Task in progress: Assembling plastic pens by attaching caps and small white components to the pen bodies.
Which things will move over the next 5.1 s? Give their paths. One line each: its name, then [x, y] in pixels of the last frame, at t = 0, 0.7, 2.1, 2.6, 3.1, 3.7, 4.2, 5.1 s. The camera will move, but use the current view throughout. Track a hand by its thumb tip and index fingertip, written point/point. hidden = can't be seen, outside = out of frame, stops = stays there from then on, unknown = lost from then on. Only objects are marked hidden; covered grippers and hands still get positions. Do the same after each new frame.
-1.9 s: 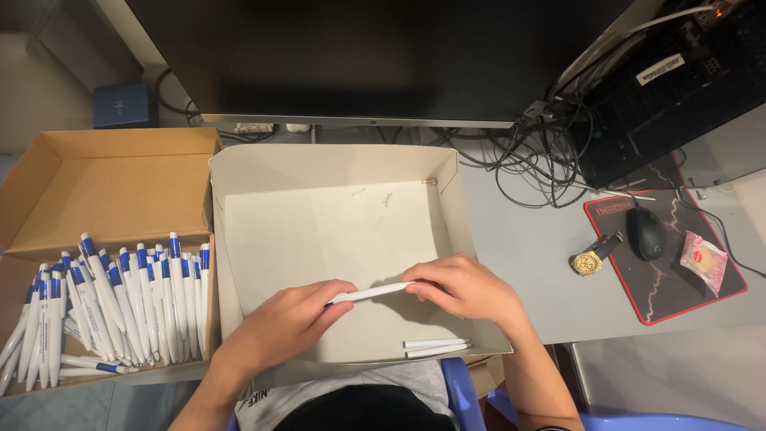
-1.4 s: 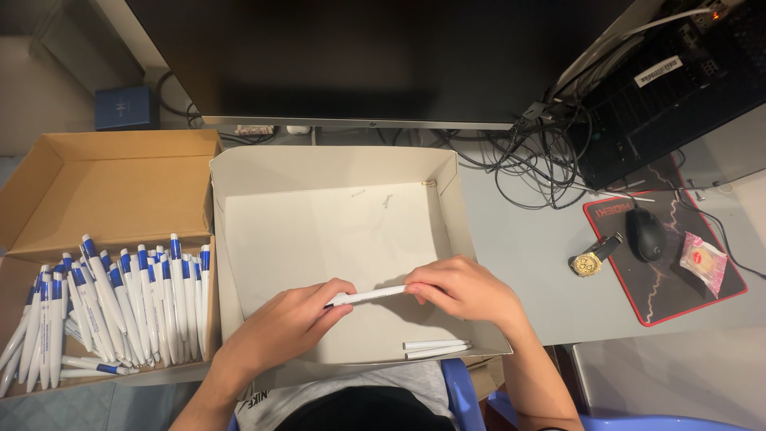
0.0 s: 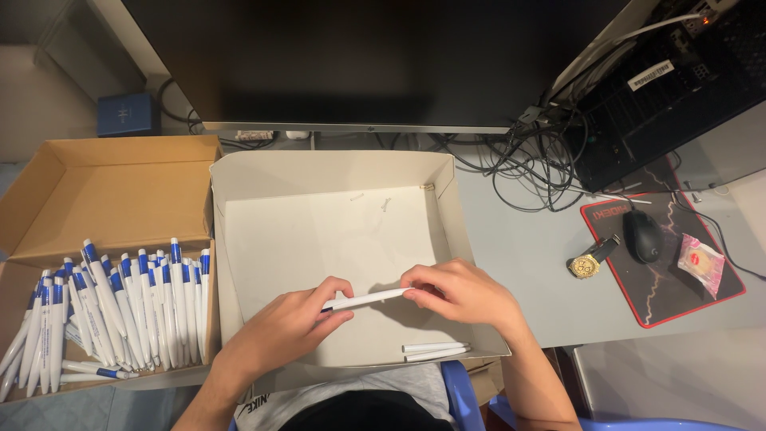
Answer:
left hand: [347, 316]/[346, 306] [346, 311]/[343, 307] [347, 314]/[350, 312] [348, 312]/[350, 318] [349, 319]/[355, 313] [350, 312]/[345, 325] [352, 323]/[357, 314] [352, 320]/[361, 306]
right hand: [410, 293]/[408, 293] [409, 294]/[404, 293] [408, 297]/[418, 306] [407, 298]/[398, 299] [409, 296]/[420, 310] [403, 304]/[397, 301] [405, 300]/[417, 309] [405, 300]/[419, 309]

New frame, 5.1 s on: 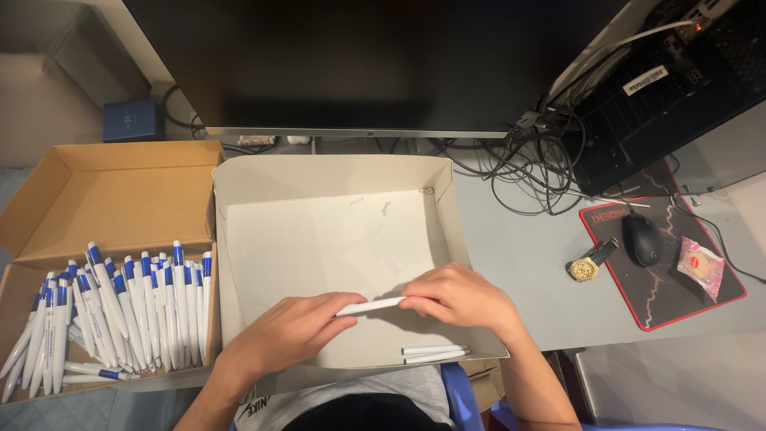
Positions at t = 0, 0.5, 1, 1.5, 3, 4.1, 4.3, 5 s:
white pen with blue cap: [365, 306] [367, 280] [370, 286] [368, 289] [148, 284] hidden hidden hidden
white pen barrel: hidden [434, 308] [442, 314] hidden [416, 292] [442, 316] [437, 315] [416, 302]
left hand: [351, 322]/[360, 308] [330, 291]/[343, 280] [327, 293]/[343, 288] [335, 299]/[343, 292] [118, 254]/[131, 249] [172, 232]/[148, 213] [260, 274]/[261, 268] [276, 351]/[269, 357]
right hand: [404, 302]/[418, 312] [415, 275]/[421, 299] [408, 291]/[415, 300] [411, 287]/[422, 309] [418, 345]/[441, 320] [428, 299]/[433, 290] [437, 292]/[431, 291] [434, 300]/[415, 294]

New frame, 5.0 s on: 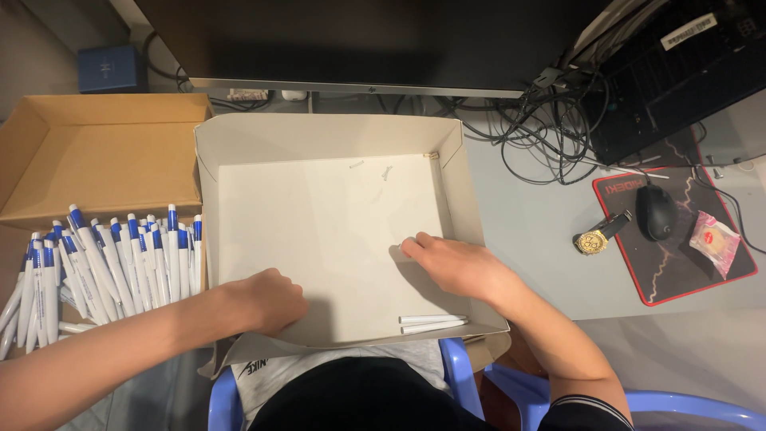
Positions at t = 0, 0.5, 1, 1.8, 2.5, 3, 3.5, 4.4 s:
white pen barrel: [419, 269] [402, 258] [401, 260] [401, 259] [406, 265] [401, 257] [413, 218] [414, 220]
thin white ink refill: hidden hidden hidden hidden [357, 166] [365, 167] [373, 177] [387, 234]
small metal spring: [357, 164] [357, 164] [357, 164] [357, 164] [357, 164] [370, 170] [379, 186] [406, 235]
left hand: [277, 313]/[271, 318] [303, 321]/[297, 330] [330, 331]/[321, 328] [325, 324]/[321, 321] [344, 171]/[344, 164] [353, 168]/[345, 169] [370, 184]/[362, 174] [381, 238]/[370, 237]
right hand: [438, 269]/[418, 262] [432, 278]/[406, 259] [430, 278]/[407, 262] [430, 275]/[405, 258] [428, 277]/[409, 264] [436, 273]/[394, 248] [415, 241]/[411, 243] [412, 243]/[412, 249]

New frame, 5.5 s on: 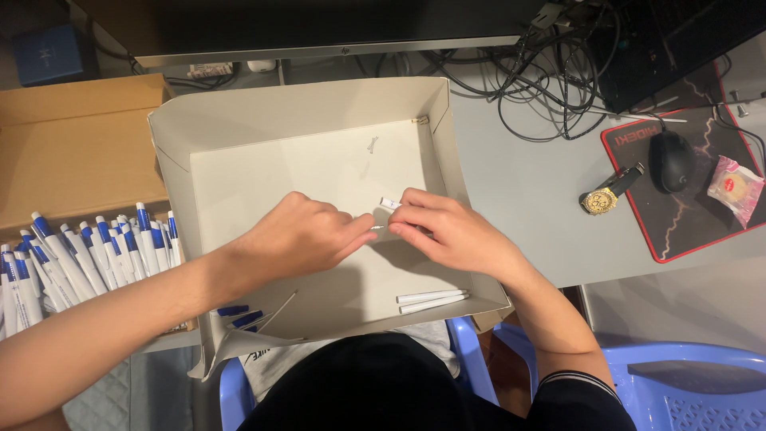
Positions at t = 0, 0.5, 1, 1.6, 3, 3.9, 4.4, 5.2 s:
white pen barrel: [393, 206] [391, 214] [390, 222] [393, 231] [391, 238] [402, 242] [396, 239] [397, 251]
thin white ink refill: [375, 227] [358, 216] [367, 220] [368, 230] hidden hidden hidden hidden
small metal spring: [381, 227] [366, 215] hidden hidden hidden hidden hidden hidden
small cream plastic pen component: [421, 120] [421, 120] [421, 120] [421, 120] hidden [402, 177] [391, 215] [387, 238]
left hand: [356, 230]/[365, 223] [346, 216]/[333, 224] [354, 216]/[343, 226] [383, 243]/[386, 215] [401, 122]/[418, 115] [392, 175]/[395, 171] [376, 210]/[382, 212] [375, 233]/[376, 236]
right hand: [396, 226]/[402, 237] [412, 218]/[369, 199] [400, 229]/[376, 205] [392, 240]/[389, 235] [395, 244]/[399, 243] [398, 232]/[398, 233] [395, 238]/[390, 240] [390, 245]/[392, 245]

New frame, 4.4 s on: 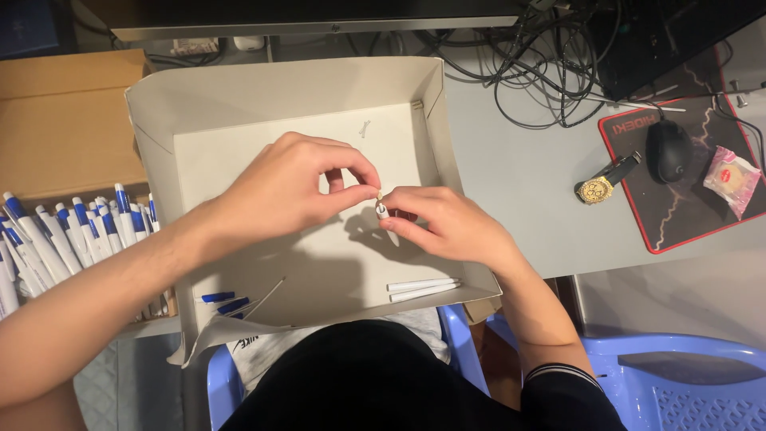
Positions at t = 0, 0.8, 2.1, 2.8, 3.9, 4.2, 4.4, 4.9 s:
white pen barrel: [387, 223] [388, 235] [383, 238] [386, 304] [397, 242] [385, 251] [379, 256] [374, 262]
small cream plastic pen component: [379, 194] [375, 223] [371, 231] hidden [352, 265] [340, 277] [337, 285] hidden
blue pen cap with white clip: [218, 297] [218, 297] hidden [298, 299] [313, 286] [314, 285] [318, 286] [328, 281]
left hand: [365, 190]/[371, 193] [365, 216]/[366, 218] [224, 280]/[226, 282] [287, 297]/[271, 307] [304, 288]/[325, 262] [308, 287]/[325, 267] [311, 285]/[331, 267] [318, 284]/[339, 272]
right hand: [385, 222]/[381, 223] [381, 228]/[383, 229] [380, 237]/[374, 234] [389, 317]/[391, 312] [385, 253]/[376, 242] [375, 263]/[364, 253] [370, 268]/[357, 260] [365, 266]/[365, 266]

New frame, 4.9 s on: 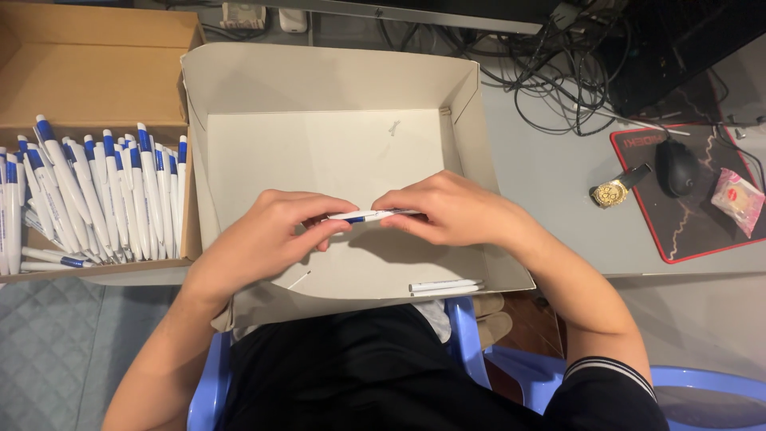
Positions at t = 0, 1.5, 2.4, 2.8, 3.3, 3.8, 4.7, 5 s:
blue pen cap with white clip: [352, 217] [335, 206] [342, 217] [339, 211] [339, 214] [338, 217] [341, 216] hidden
left hand: [339, 227]/[360, 219] [334, 213]/[353, 202] [346, 224]/[358, 217] [341, 213]/[347, 222] [338, 210]/[346, 222] [344, 225]/[353, 218] [344, 221]/[353, 224] [346, 219]/[352, 231]
right hand: [385, 220]/[383, 222] [429, 205]/[413, 200] [427, 208]/[413, 220] [423, 214]/[407, 206] [424, 210]/[404, 212] [422, 214]/[413, 227] [423, 220]/[406, 213] [420, 217]/[407, 219]

